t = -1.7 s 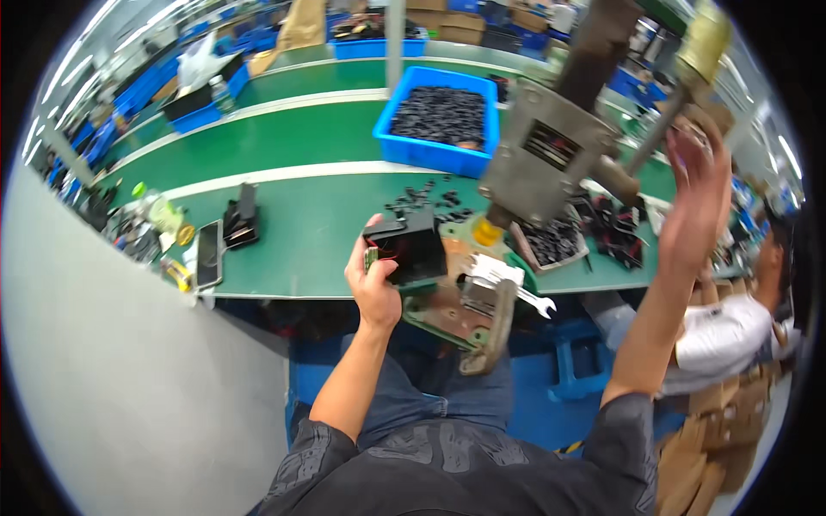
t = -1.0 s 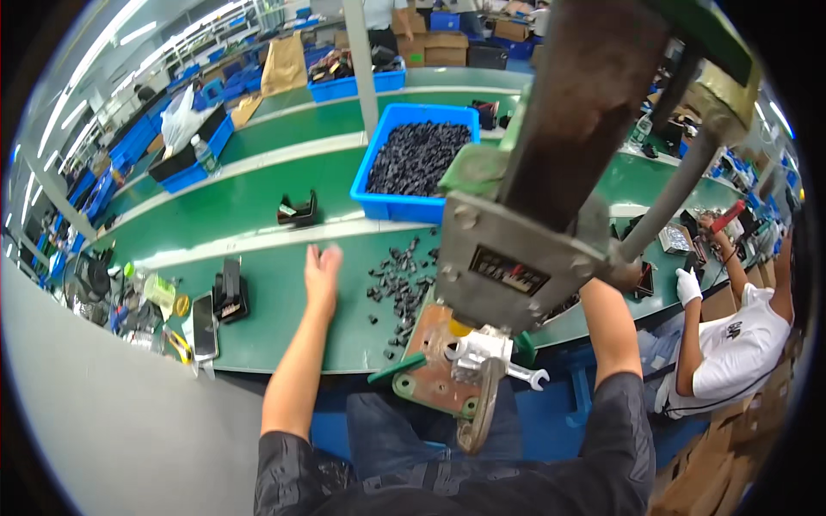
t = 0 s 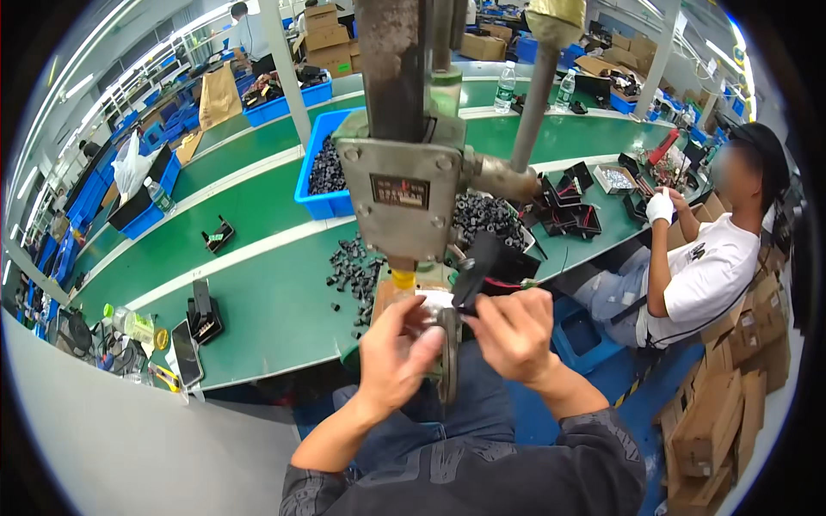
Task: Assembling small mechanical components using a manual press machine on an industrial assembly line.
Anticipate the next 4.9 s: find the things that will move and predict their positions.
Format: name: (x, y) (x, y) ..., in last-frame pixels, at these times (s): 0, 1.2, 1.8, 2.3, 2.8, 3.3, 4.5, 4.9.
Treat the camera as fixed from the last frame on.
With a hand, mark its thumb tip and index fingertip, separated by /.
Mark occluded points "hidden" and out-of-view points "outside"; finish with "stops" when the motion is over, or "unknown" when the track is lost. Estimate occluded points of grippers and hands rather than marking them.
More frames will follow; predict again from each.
black plastic housing with red wires: (490, 271) (430, 388) (434, 378) (414, 367) (391, 353) (418, 359) (415, 361) (379, 364)
left hand: (441, 331)/(422, 297) (387, 365)/(402, 344) (397, 345)/(417, 335) (367, 346)/(382, 330) (350, 331)/(370, 315) (376, 327)/(390, 316) (374, 358)/(375, 327) (374, 379)/(327, 338)
right hand: (476, 322)/(478, 300) (471, 371)/(457, 374) (458, 375)/(455, 363) (459, 320)/(453, 307) (477, 233)/(480, 231) (497, 298)/(487, 296) (443, 364)/(452, 304) (398, 412)/(405, 361)

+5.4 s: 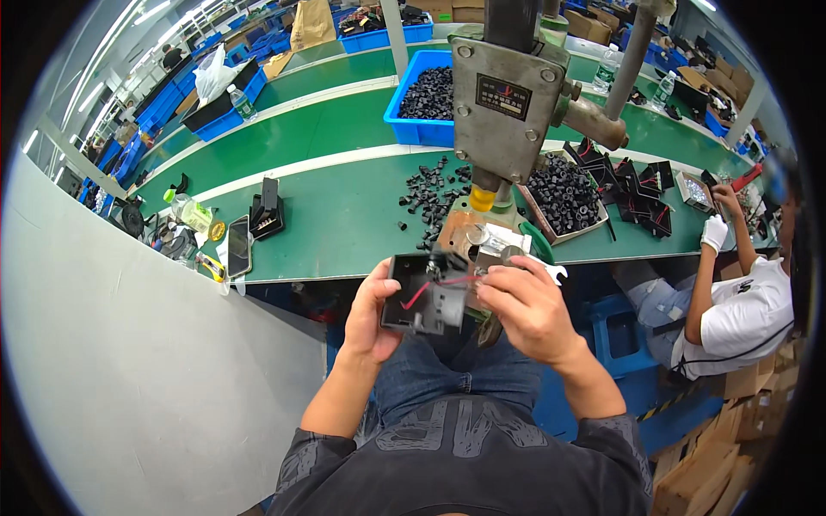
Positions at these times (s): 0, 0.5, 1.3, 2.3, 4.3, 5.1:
black plastic housing with red wires: (425, 294) (471, 244) (483, 236) (489, 235) (417, 294) (410, 310)
metal press lever with taped handle: (638, 45) (638, 45) (650, 37) (476, 231) (614, 45) (616, 86)
black tweezers: (610, 230) (610, 230) (610, 230) (610, 230) (610, 230) (563, 273)
left hand: (397, 286)/(409, 250) (474, 267)/(458, 221) (484, 264)/(465, 220) (490, 265)/(469, 221) (397, 288)/(403, 250) (395, 288)/(392, 270)
right hand: (492, 305)/(484, 292) (518, 296)/(518, 277) unknown

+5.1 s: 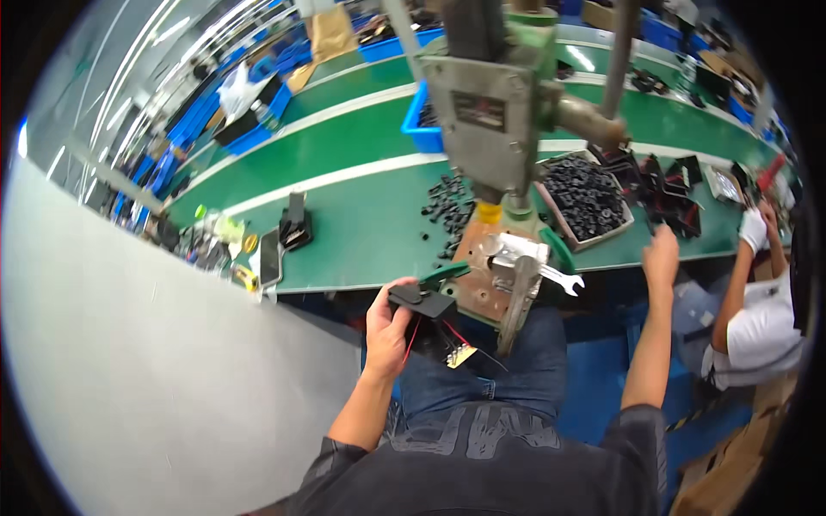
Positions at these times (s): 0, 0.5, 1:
black plastic housing with red wires: (429, 320) (451, 337) (454, 343)
small black plastic cap: (425, 292) (457, 312) (455, 320)
black tweezers: (580, 280) (523, 326) (485, 302)
left hand: (413, 299)/(412, 280) (446, 313)/(444, 289) (462, 328)/(472, 311)
right hand: (658, 240)/(659, 231) (523, 340)/(521, 313) (469, 326)/(475, 319)

